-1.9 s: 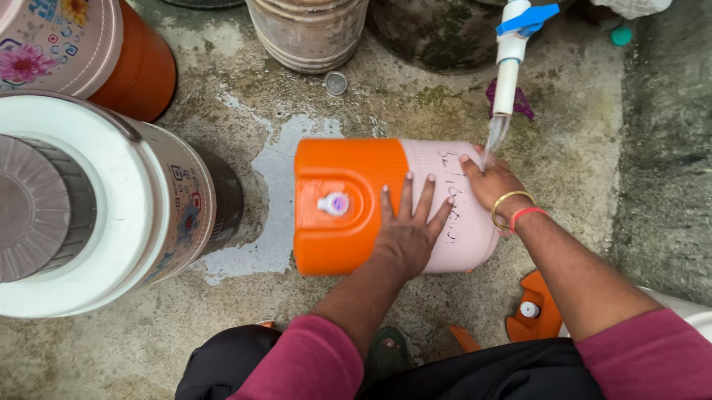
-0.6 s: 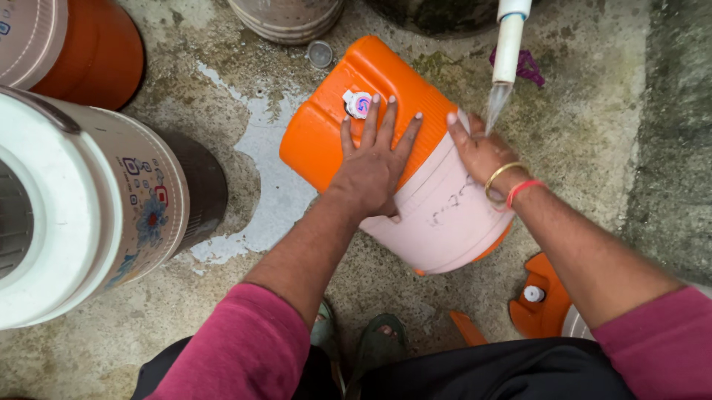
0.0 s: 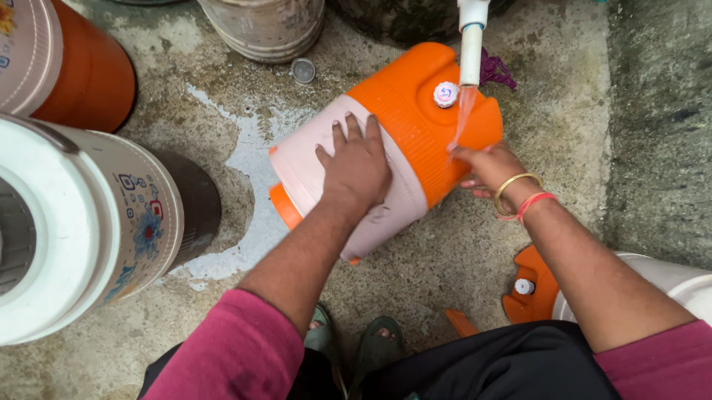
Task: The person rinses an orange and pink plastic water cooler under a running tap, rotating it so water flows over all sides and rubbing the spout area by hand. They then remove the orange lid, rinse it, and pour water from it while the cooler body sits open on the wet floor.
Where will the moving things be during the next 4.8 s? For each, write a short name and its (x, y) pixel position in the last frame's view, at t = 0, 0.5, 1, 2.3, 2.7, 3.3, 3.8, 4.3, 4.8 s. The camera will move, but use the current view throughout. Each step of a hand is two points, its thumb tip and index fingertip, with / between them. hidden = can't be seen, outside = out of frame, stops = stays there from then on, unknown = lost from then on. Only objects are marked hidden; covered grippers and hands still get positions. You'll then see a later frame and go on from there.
orange and pink water cooler: (385, 151) (371, 155) (359, 174) (361, 192) (362, 196) (361, 198) (364, 196) (363, 190) (364, 175)
left hand: (377, 157)/(367, 112) (416, 172)/(374, 115) (398, 199)/(371, 124) (382, 214)/(391, 155) (378, 223)/(393, 174) (376, 228)/(394, 176) (377, 232)/(392, 175) (369, 243)/(391, 162) (312, 134)/(265, 98)
right hand: (447, 152)/(469, 152) (448, 156)/(474, 124) (437, 208)/(468, 153) (428, 150)/(434, 117) (403, 130)/(415, 116) (429, 175)/(443, 138) (432, 122)/(451, 125) (455, 135)/(452, 139) (458, 163)/(461, 170)

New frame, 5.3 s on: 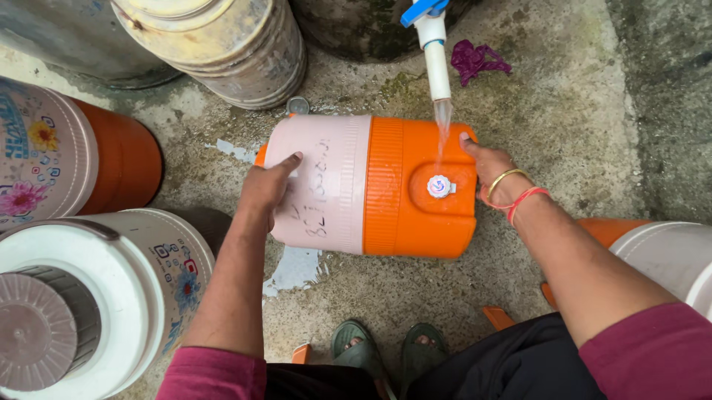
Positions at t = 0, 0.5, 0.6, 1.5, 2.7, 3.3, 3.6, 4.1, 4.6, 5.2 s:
orange and pink water cooler: (369, 186) (377, 196) (377, 191) (386, 151) (387, 180) (390, 181) stops
left hand: (299, 154)/(290, 169) (335, 185)/(285, 174) (317, 181)/(258, 173) (338, 173)/(274, 155) (379, 241)/(349, 148) (385, 239)/(360, 149) (386, 238)/(360, 148) (387, 248)/(364, 158) (390, 253)/(368, 167) (388, 246)/(364, 159)
right hand: (458, 135)/(453, 150) (451, 150)/(459, 155) (453, 149)/(455, 156) (457, 184)/(472, 142) (412, 160)/(430, 120) (415, 171)/(423, 141) (415, 172)/(424, 141) (382, 183)/(387, 145) (380, 166)/(392, 132) (403, 156)/(408, 126)

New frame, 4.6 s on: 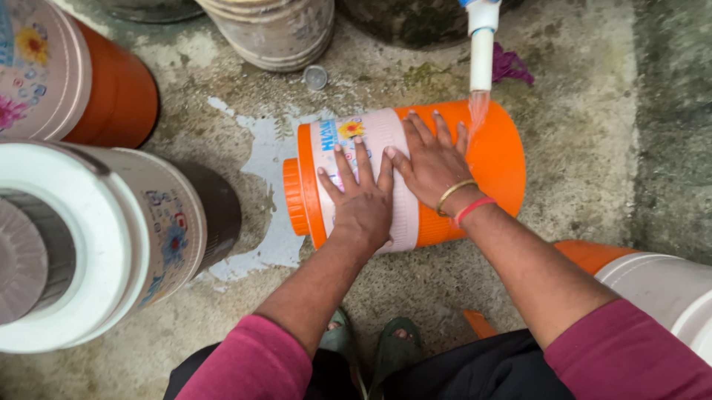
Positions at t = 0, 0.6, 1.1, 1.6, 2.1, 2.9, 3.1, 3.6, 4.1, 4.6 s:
orange and pink water cooler: (407, 178) (406, 174) (406, 175) (407, 175) (407, 169) (408, 147) (408, 148) (407, 147) (405, 152) (399, 158)
left hand: (390, 241)/(384, 149) (391, 234)/(383, 141) (389, 233)/(385, 140) (390, 235)/(384, 142) (379, 225)/(388, 129) (386, 186)/(376, 94) (388, 183)/(378, 94) (388, 184)/(378, 93) (376, 167)/(369, 106) (374, 150)/(368, 134)
right hand: (397, 151)/(414, 119) (422, 146)/(430, 116) (435, 139)/(446, 116) (410, 145)/(418, 117) (410, 156)/(416, 119) (401, 169)/(408, 124) (402, 168)/(403, 127) (402, 165)/(400, 139) (480, 123)/(488, 119) (488, 127)/(491, 132)

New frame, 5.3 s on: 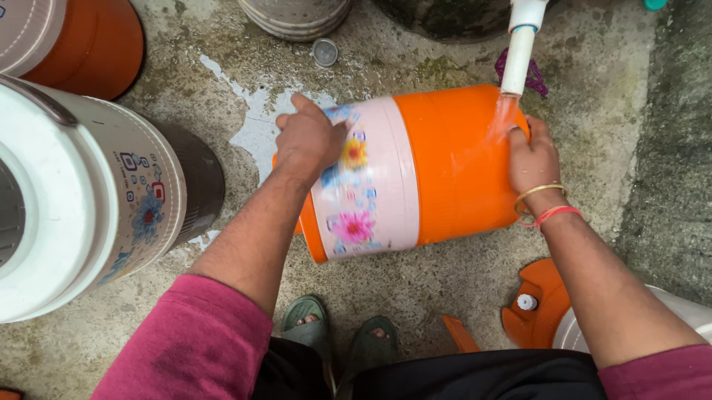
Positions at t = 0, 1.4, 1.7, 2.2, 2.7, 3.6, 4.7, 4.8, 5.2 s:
orange and pink water cooler: (405, 172) (414, 179) (422, 133) (414, 143) (423, 150) (420, 150) (407, 163) stops
left hand: (348, 125)/(295, 102) (364, 154)/(318, 141) (383, 146)/(322, 100) (415, 174)/(369, 106) (385, 196)/(385, 89) (384, 200)/(375, 97) (339, 168)/(354, 113) (333, 172)/(354, 112) (334, 164)/(353, 110)
right hand: (515, 124)/(525, 113) (512, 130)/(506, 145) (529, 136)/(524, 133) (539, 108)/(540, 142) (429, 134)/(473, 106) (455, 129)/(474, 98) (429, 134)/(464, 108) (464, 139)/(474, 124) (427, 129)/(462, 112)

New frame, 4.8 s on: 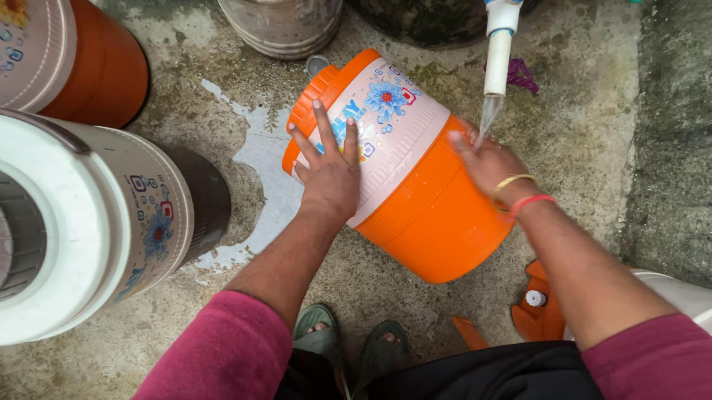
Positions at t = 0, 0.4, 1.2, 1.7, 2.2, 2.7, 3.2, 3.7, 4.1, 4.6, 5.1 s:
orange and pink water cooler: (402, 167) (403, 168) (396, 166) (376, 180) (369, 179) (373, 205) (374, 203) (375, 205) (377, 216) (386, 162) (390, 187)
left hand: (331, 181)/(348, 123) (332, 174)/(347, 121) (366, 171)/(381, 111) (423, 197)/(393, 122) (411, 211)/(390, 141) (429, 250)/(409, 192) (430, 256)/(418, 198) (422, 269)/(426, 211) (412, 290)/(433, 245) (419, 207)/(395, 139) (426, 241)/(419, 167)
right hand: (457, 141)/(467, 126) (420, 133)/(454, 115) (499, 139)/(493, 161) (460, 140)/(477, 110) (441, 130)/(454, 115) (411, 153)/(430, 118) (454, 128)/(450, 141) (458, 141)/(453, 137) (458, 141)/(462, 164) (483, 124)/(482, 112) (449, 172)/(485, 133)

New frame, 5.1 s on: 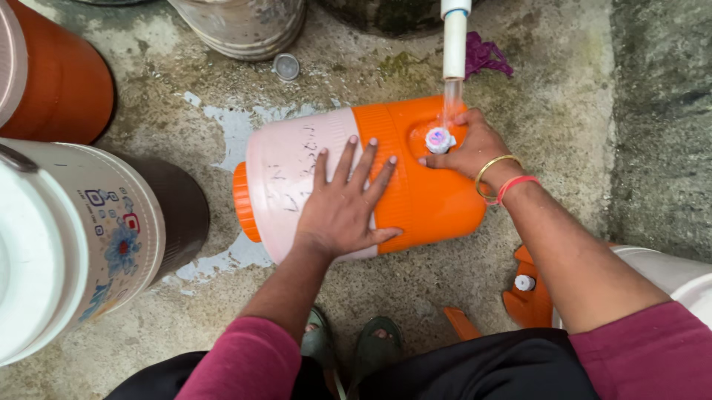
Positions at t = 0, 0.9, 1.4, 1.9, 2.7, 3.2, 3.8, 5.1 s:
left hand: (402, 233)/(389, 159) (407, 256)/(406, 183) (406, 252)/(407, 181) (407, 257)/(407, 186) (407, 254)/(406, 183) (409, 253)/(408, 182) (411, 253)/(407, 183) (413, 232)/(397, 161)
right hand: (424, 161)/(458, 119) (431, 171)/(450, 129) (450, 146)/(454, 110) (445, 159)/(476, 109) (433, 132)/(455, 113) (449, 143)/(450, 116) (476, 164)/(471, 122) (437, 124)/(464, 111)

